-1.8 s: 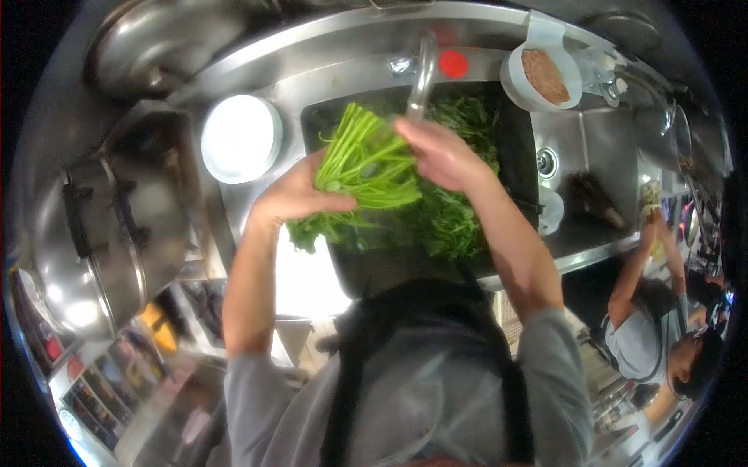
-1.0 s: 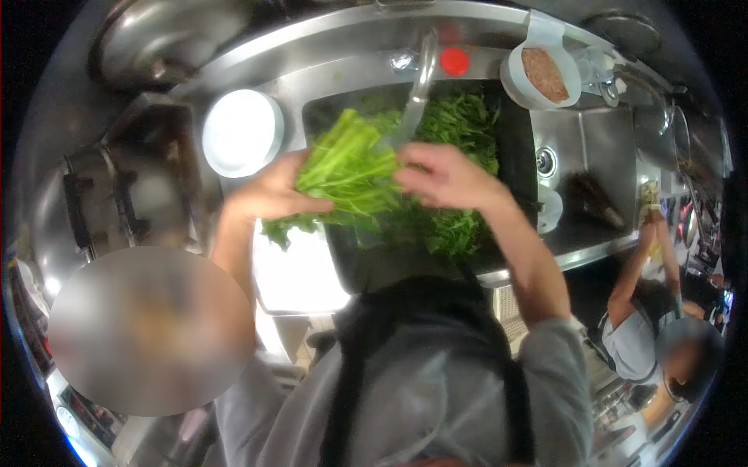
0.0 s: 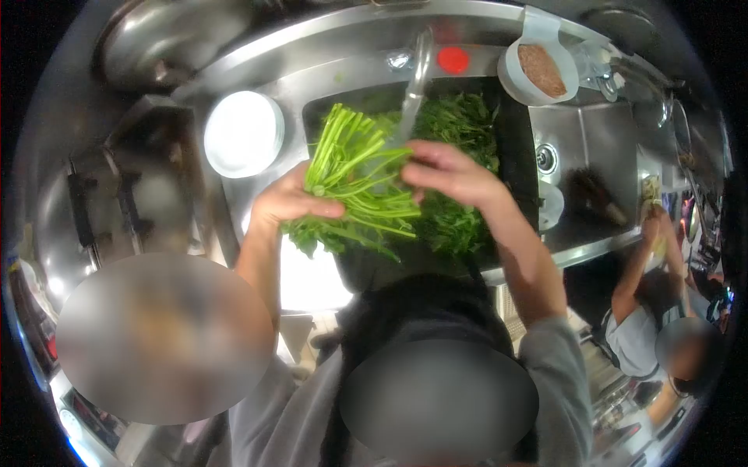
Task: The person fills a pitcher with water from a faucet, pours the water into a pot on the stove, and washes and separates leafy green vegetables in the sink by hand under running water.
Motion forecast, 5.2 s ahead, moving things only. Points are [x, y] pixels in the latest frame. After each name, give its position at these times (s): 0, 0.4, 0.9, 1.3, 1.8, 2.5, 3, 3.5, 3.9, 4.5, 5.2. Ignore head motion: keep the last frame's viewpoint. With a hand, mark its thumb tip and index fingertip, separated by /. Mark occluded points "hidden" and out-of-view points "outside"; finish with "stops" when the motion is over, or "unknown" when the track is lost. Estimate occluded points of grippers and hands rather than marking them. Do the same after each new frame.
bunch of leafy green stalks: [348, 184] [342, 186] [353, 153] [359, 158] [334, 201] [371, 162] [369, 159] [359, 169] [362, 181] [361, 171] [347, 172]
left hand: [342, 212]/[348, 162] [336, 211]/[340, 163] [348, 156]/[346, 136] [324, 154]/[352, 147] [321, 207]/[329, 198] [378, 174]/[377, 156] [362, 154]/[380, 105] [334, 172]/[360, 118] [339, 162]/[368, 125] [332, 166]/[348, 116] [363, 188]/[356, 160]
right hand: [405, 172]/[390, 165] [427, 132]/[420, 136] [415, 129]/[405, 122] [395, 167]/[383, 134] [429, 111]/[423, 112] [383, 141]/[380, 125] [397, 173]/[397, 153] [400, 188]/[395, 156] [396, 168]/[380, 144] [413, 184]/[409, 176] [356, 117]/[354, 108]

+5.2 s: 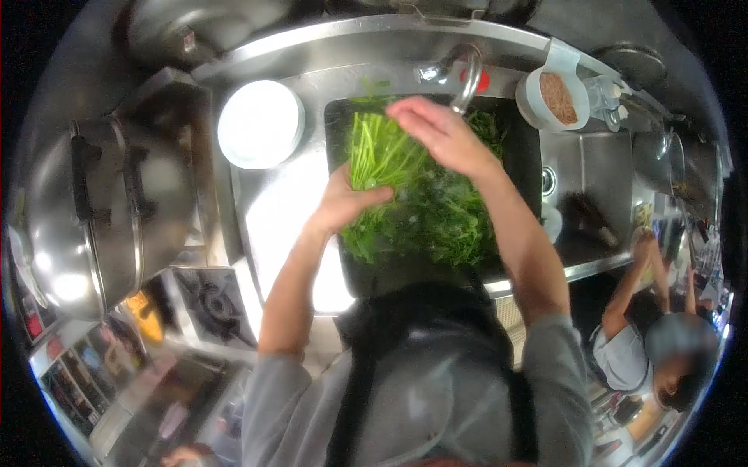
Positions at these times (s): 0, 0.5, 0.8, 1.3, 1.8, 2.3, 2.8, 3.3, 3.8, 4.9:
bunch of leafy green stalks: [374, 175] [389, 174] [388, 194] [350, 207] [363, 163] [378, 150] [367, 158] [337, 199] [345, 196] [342, 192]
left hand: [390, 193]/[382, 164] [398, 195]/[387, 163] [393, 213]/[382, 185] [356, 220]/[351, 197] [355, 197]/[343, 148] [359, 171]/[341, 113] [345, 170]/[355, 121] [299, 201]/[309, 162] [311, 194]/[318, 151] [313, 219]/[296, 164]
right hand: [397, 122]/[392, 112] [412, 152]/[406, 140] [433, 126]/[422, 119] [359, 99]/[354, 78] [401, 122]/[391, 127] [417, 160]/[422, 143] [371, 192]/[370, 181] [377, 224]/[373, 220] [364, 228]/[359, 217] [405, 163]/[403, 165]

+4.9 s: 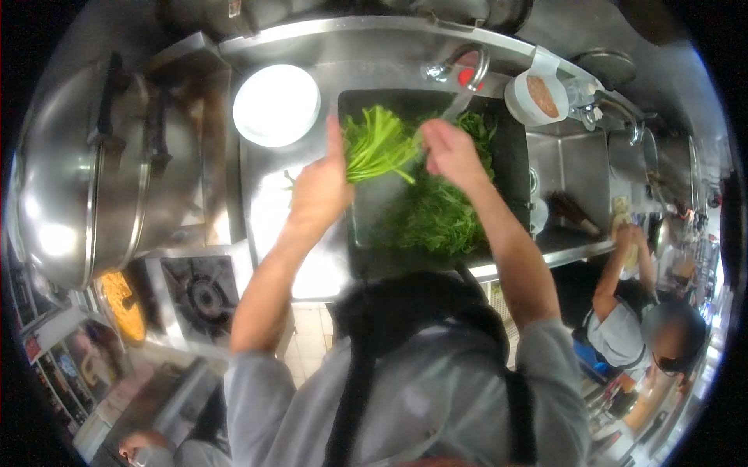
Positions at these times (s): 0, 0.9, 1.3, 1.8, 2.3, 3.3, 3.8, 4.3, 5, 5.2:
bunch of leafy green stalks: [368, 155] [354, 166] [351, 164] [353, 164] [350, 168] [346, 180] [372, 162] [335, 155] [388, 141] [414, 135]
left hand: [338, 180]/[327, 127] [363, 168]/[366, 153] [364, 170]/[363, 152] [367, 169]/[365, 155] [358, 172]/[357, 157] [345, 191]/[349, 187] [383, 164]/[379, 154] [329, 153]/[340, 155] [394, 142]/[392, 135] [425, 150]/[415, 139]
right hand: [425, 134]/[420, 138] [415, 140]/[414, 115] [411, 135]/[412, 129] [397, 153]/[401, 146] [427, 122]/[430, 116] [430, 140]/[422, 143] [396, 159]/[392, 158] [421, 134]/[424, 144] [396, 145]/[388, 142] [400, 133]/[397, 125]

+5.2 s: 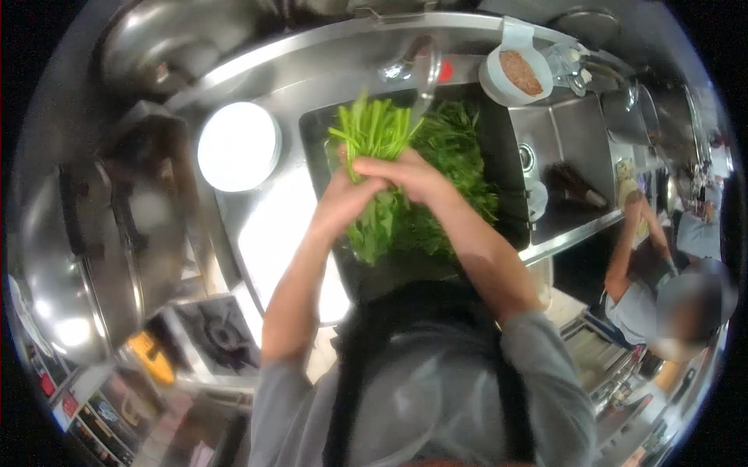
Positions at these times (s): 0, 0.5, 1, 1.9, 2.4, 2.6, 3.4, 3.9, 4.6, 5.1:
bunch of leafy green stalks: [374, 161] [440, 151] [444, 159] [458, 154] [450, 155] [444, 160] [444, 166] [450, 168] [456, 161] [399, 138]
left hand: [387, 178]/[378, 162] [434, 138]/[434, 103] [428, 82]/[425, 92] [454, 134]/[459, 119] [450, 82]/[444, 94] [456, 144]/[445, 135] [463, 152]/[439, 149] [448, 110]/[436, 112] [385, 116]/[378, 107] [411, 145]/[394, 144]
right hand: [354, 167]/[356, 150] [412, 147]/[409, 126] [434, 169]/[427, 157] [447, 172]/[437, 157] [447, 170]/[439, 156] [444, 180]/[440, 154] [451, 186]/[442, 154] [452, 182]/[445, 153] [452, 176]/[448, 148] [403, 107]/[393, 104]

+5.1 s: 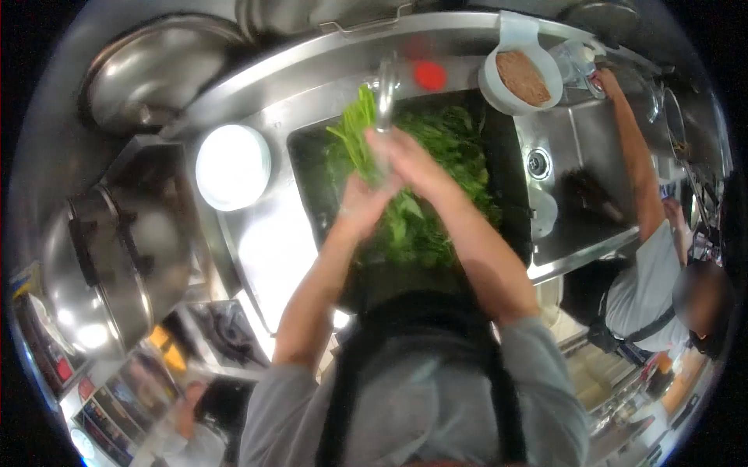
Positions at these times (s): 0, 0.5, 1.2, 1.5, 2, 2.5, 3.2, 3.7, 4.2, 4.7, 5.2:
bunch of leafy green stalks: [374, 163] [320, 198] [314, 211] [385, 188] [417, 176] [437, 180] [449, 193] [449, 183] [456, 184] [452, 181] [458, 178]
left hand: [388, 170]/[376, 164] [330, 210]/[323, 199] [327, 226]/[322, 208] [399, 216]/[378, 174] [399, 159]/[389, 141] [402, 158]/[400, 142] [373, 134]/[370, 122] [410, 135]/[411, 129] [421, 139]/[421, 127] stops
right hand: [368, 135]/[367, 126] [363, 171]/[356, 144] [351, 223]/[354, 196] [363, 185]/[352, 166] [420, 159]/[404, 158] [436, 171]/[422, 168] [426, 199]/[422, 176] [440, 178]/[438, 157] [441, 184]/[440, 160] [431, 181]/[436, 156] [444, 169]/[447, 150]

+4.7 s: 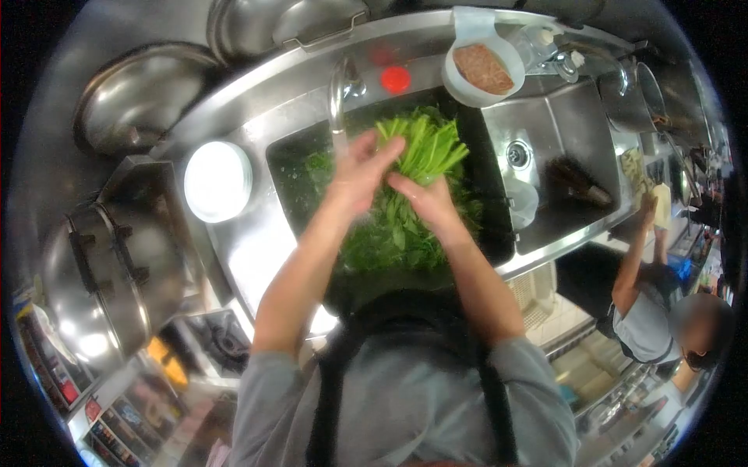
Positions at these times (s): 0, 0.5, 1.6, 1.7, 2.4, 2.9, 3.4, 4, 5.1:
bunch of leafy green stalks: [415, 175] [419, 170] [433, 175] [437, 175] [426, 175] [461, 168] [469, 168] [428, 182] [432, 178]
small handful of leafy green stalks: hidden hidden [337, 150] [339, 149] [368, 149] [339, 150] [331, 151] [369, 151] [376, 149]
left hand: [384, 137]/[382, 130] [378, 139]/[380, 127] [343, 130]/[349, 132] [342, 132]/[347, 133] [382, 136]/[392, 129] [341, 132]/[353, 134] [333, 126]/[338, 127] [392, 139]/[391, 141] [391, 128]/[388, 133]
right hand: [393, 176]/[398, 153] [404, 164]/[408, 146] [417, 171]/[411, 158] [418, 169]/[412, 154] [402, 169]/[406, 147] [456, 160]/[449, 143] [467, 158]/[461, 141] [412, 184]/[404, 160] [408, 179]/[407, 162]

